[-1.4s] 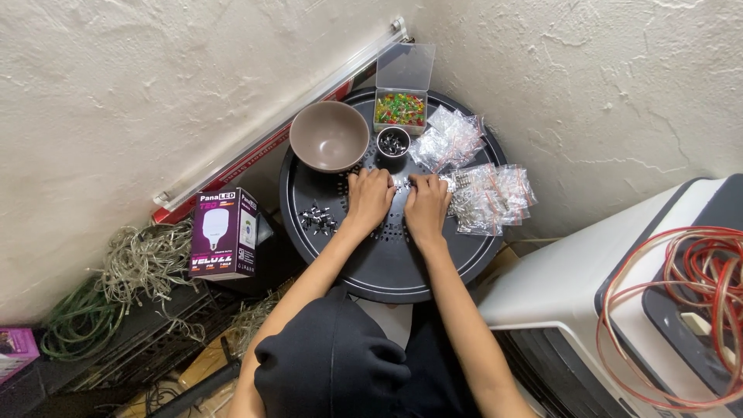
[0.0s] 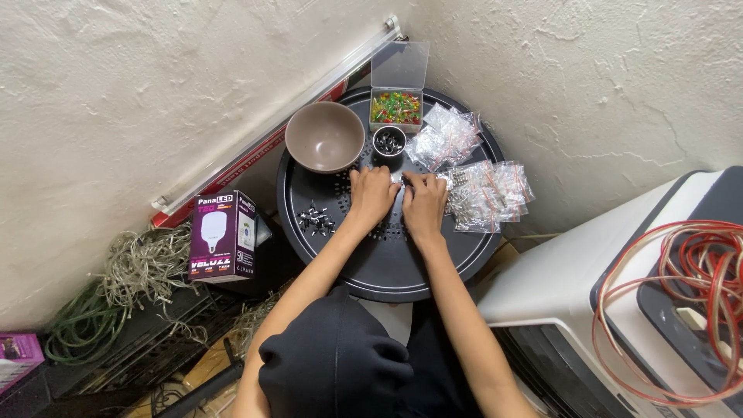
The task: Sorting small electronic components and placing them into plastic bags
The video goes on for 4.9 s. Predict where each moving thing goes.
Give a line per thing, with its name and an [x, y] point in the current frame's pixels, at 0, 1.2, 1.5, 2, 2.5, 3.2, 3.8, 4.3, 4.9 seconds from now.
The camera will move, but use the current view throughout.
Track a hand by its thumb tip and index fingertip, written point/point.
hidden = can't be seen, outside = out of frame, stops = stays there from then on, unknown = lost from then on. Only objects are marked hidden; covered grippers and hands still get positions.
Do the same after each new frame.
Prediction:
left hand: [397, 185]/[386, 185] [388, 181]/[389, 186] [378, 190]/[375, 191] [316, 198]/[313, 198] [316, 204]/[305, 201] [372, 191]/[360, 192] [377, 189]/[375, 186] [387, 188]/[377, 186] [389, 181]/[387, 181]
right hand: [408, 189]/[403, 178] [409, 189]/[407, 175] [400, 189]/[400, 177] [339, 225]/[339, 224] [335, 230]/[338, 226] [384, 189]/[393, 192] [417, 186]/[415, 173] [418, 185]/[412, 176] [414, 184]/[410, 177]

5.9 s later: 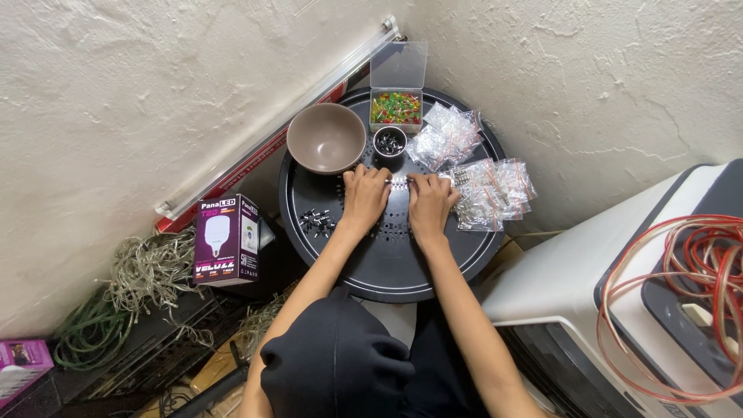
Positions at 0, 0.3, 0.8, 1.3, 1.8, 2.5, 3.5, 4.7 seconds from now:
left hand: [388, 185]/[389, 179] [386, 185]/[386, 179] [387, 186]/[388, 180] [387, 186]/[387, 181] [387, 188]/[388, 182] [385, 189]/[388, 181] [385, 192]/[388, 177] [341, 205]/[338, 203]
right hand: [410, 181]/[408, 177] [413, 182]/[408, 177] [408, 184]/[403, 182] [405, 181]/[398, 179] [404, 184]/[396, 182] [408, 182]/[402, 180] [402, 182]/[397, 179] [358, 205]/[354, 201]

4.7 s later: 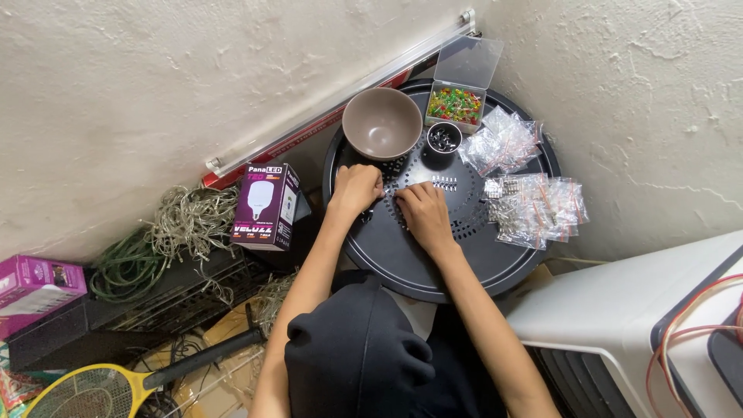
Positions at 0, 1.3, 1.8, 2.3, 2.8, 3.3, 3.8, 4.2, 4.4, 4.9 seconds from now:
left hand: [378, 195]/[377, 192] [411, 193]/[406, 194] [424, 186]/[412, 183] [421, 183]/[415, 183] [424, 181]/[418, 182] stops
right hand: [398, 198]/[395, 194] [457, 187]/[455, 183] [464, 187]/[464, 181] [463, 190]/[465, 178] [461, 190]/[460, 180] [461, 184]/[457, 182] [457, 183]/[462, 180] [455, 181]/[463, 177] [451, 182]/[463, 177] [460, 183]/[464, 177]

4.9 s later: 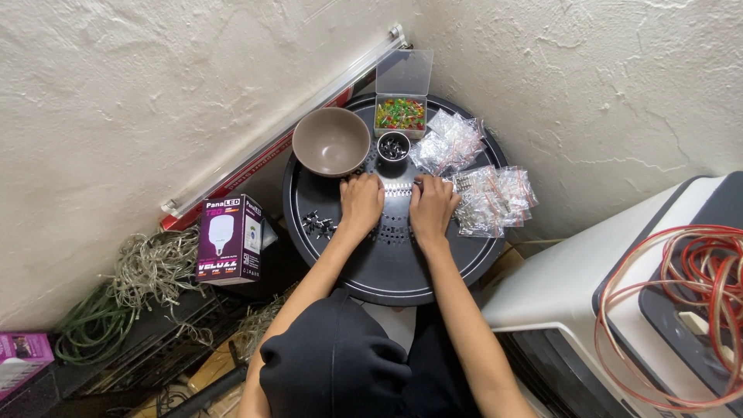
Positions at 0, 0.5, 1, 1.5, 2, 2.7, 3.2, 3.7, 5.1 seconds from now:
left hand: [382, 191]/[378, 192] [382, 191]/[378, 192] [382, 191]/[379, 192] [382, 191]/[379, 192] [381, 193]/[377, 194] [315, 203]/[313, 208] [314, 210]/[312, 206] [320, 200]/[316, 198] [379, 194]/[372, 194]
right hand: [413, 186]/[416, 181] [412, 187]/[415, 182] [406, 185]/[415, 179] [395, 188]/[413, 177] [392, 184]/[407, 174] [341, 221]/[338, 219] [332, 230]/[332, 230] [347, 215]/[349, 215] [420, 195]/[418, 184]

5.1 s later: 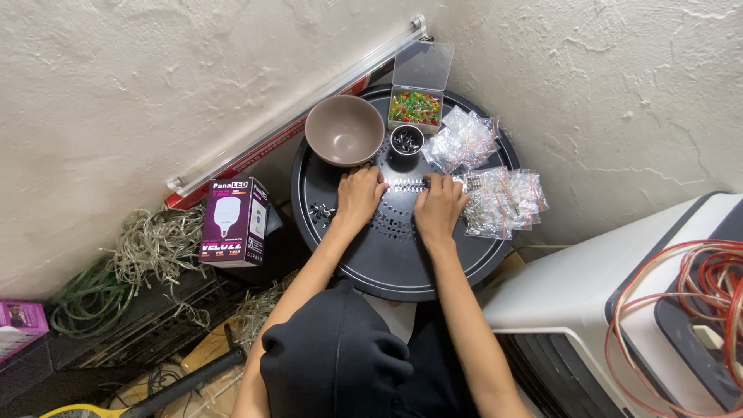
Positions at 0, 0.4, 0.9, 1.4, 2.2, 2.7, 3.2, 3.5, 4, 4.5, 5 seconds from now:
small clear plastic zip bag: hidden hidden hidden [459, 137] [434, 167] [399, 190] [388, 196] [393, 194] [394, 187] stops
left hand: [386, 186]/[378, 186] [389, 187]/[382, 186] [428, 167]/[429, 161] [466, 171]/[471, 158] [440, 149]/[444, 157] [392, 173]/[394, 172] [383, 179]/[381, 177] [397, 192]/[388, 184] [396, 187]/[388, 185] [396, 188]/[394, 180] [398, 191]/[395, 184]
right hand: [427, 191]/[426, 179] [427, 191]/[426, 178] [458, 166]/[473, 151] [474, 166]/[491, 151] [442, 169]/[463, 145] [399, 181]/[409, 168] [390, 191]/[391, 189] [400, 187]/[402, 191] [394, 187]/[393, 189] stops

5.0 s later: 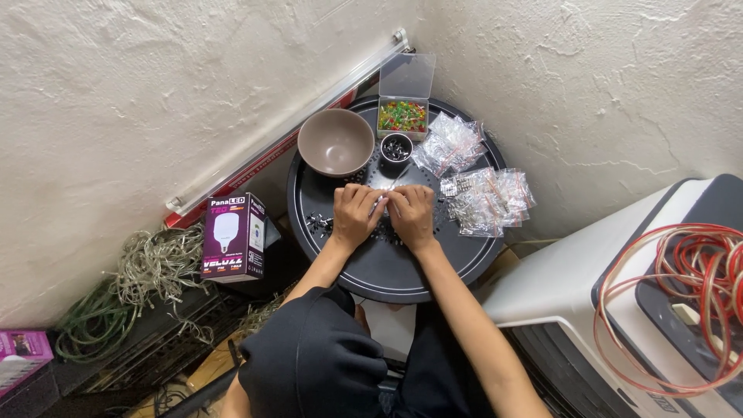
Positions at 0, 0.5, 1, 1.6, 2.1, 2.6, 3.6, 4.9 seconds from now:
small clear plastic zip bag: [385, 193] [385, 193] [384, 192] [380, 195] [384, 187] [385, 188] [384, 193] [383, 171]
left hand: [389, 196]/[386, 190] [386, 192]/[385, 188] [386, 191]/[384, 190] [381, 192]/[378, 196] [383, 190]/[380, 193] [383, 190]/[376, 198] [377, 194]/[371, 206] [365, 187]/[357, 171]
right hand: [386, 190]/[387, 194] [384, 193]/[386, 193] [384, 194]/[385, 193] [383, 194]/[382, 194] [384, 193]/[381, 193] [385, 193]/[384, 194] [390, 196]/[387, 202] [399, 183]/[396, 183]

